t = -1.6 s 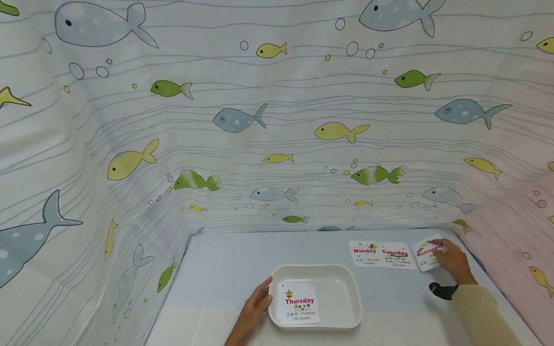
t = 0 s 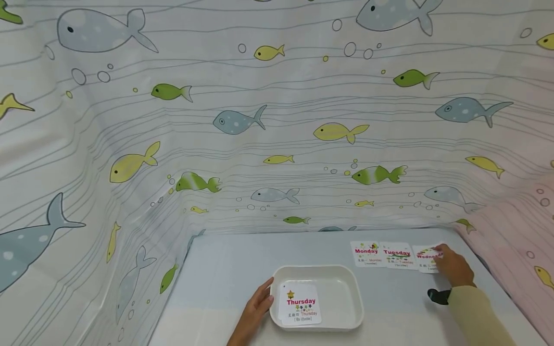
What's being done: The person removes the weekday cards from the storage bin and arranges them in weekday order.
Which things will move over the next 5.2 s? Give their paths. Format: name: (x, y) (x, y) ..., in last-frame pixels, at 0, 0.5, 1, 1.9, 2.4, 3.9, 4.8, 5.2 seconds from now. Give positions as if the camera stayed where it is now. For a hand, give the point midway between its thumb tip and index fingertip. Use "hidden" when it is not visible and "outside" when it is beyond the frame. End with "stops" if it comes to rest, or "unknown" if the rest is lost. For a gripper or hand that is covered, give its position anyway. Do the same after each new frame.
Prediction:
right hand: (436, 257) (436, 262) (442, 268) (443, 269) (424, 268) (310, 275) (295, 286) (293, 289)

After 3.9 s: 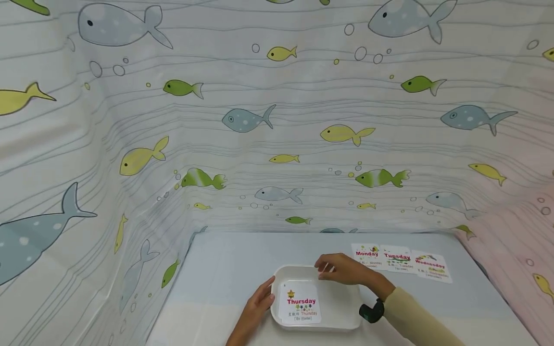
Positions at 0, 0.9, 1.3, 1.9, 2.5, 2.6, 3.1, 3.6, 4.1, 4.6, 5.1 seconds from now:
right hand: (313, 274) (297, 285) (294, 287) (295, 288) (294, 291) (294, 291) (294, 300) (293, 301) (295, 303) stops

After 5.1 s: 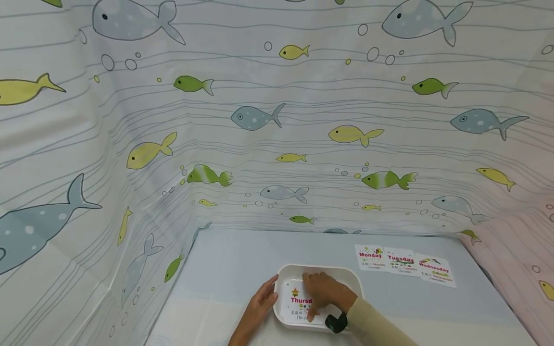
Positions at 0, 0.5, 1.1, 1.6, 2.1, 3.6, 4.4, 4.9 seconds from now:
Thursday card: (305, 302) (305, 305) (309, 303) (331, 297) (353, 278) (386, 294) stops
right hand: (301, 304) (300, 299) (303, 297) (319, 276) (350, 266) (383, 286) (382, 289) (382, 296)

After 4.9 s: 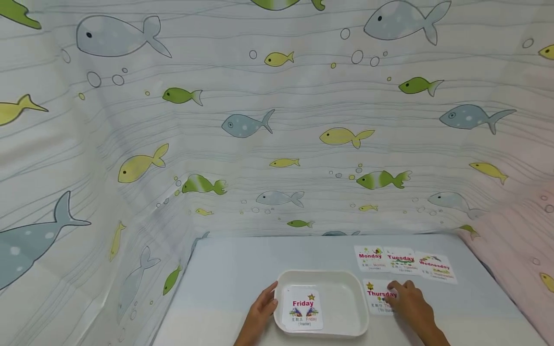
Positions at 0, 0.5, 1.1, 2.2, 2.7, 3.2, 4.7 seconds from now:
right hand: (383, 297) (384, 299) (371, 284) (311, 286) (299, 293) (296, 290) (297, 309)

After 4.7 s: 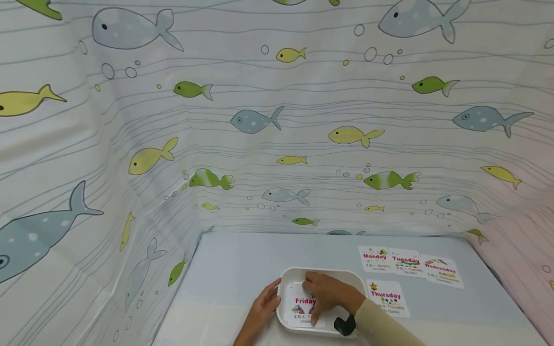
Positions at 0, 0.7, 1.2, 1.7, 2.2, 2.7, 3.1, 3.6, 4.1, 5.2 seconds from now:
Friday card: (306, 305) (307, 305) (307, 308) (306, 308) (307, 302) (330, 289) (358, 280) (398, 282) (426, 290) (425, 301)
right hand: (300, 306) (304, 307) (306, 309) (303, 305) (300, 290) (324, 280) (356, 271) (397, 275) (426, 282) (424, 296)

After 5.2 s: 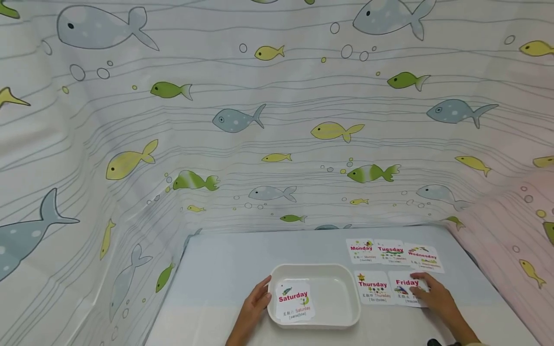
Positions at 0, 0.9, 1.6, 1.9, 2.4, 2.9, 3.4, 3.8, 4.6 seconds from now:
right hand: (408, 284) (404, 292) (400, 287) (388, 279) (356, 269) (320, 269) (298, 278) (286, 291) (283, 304)

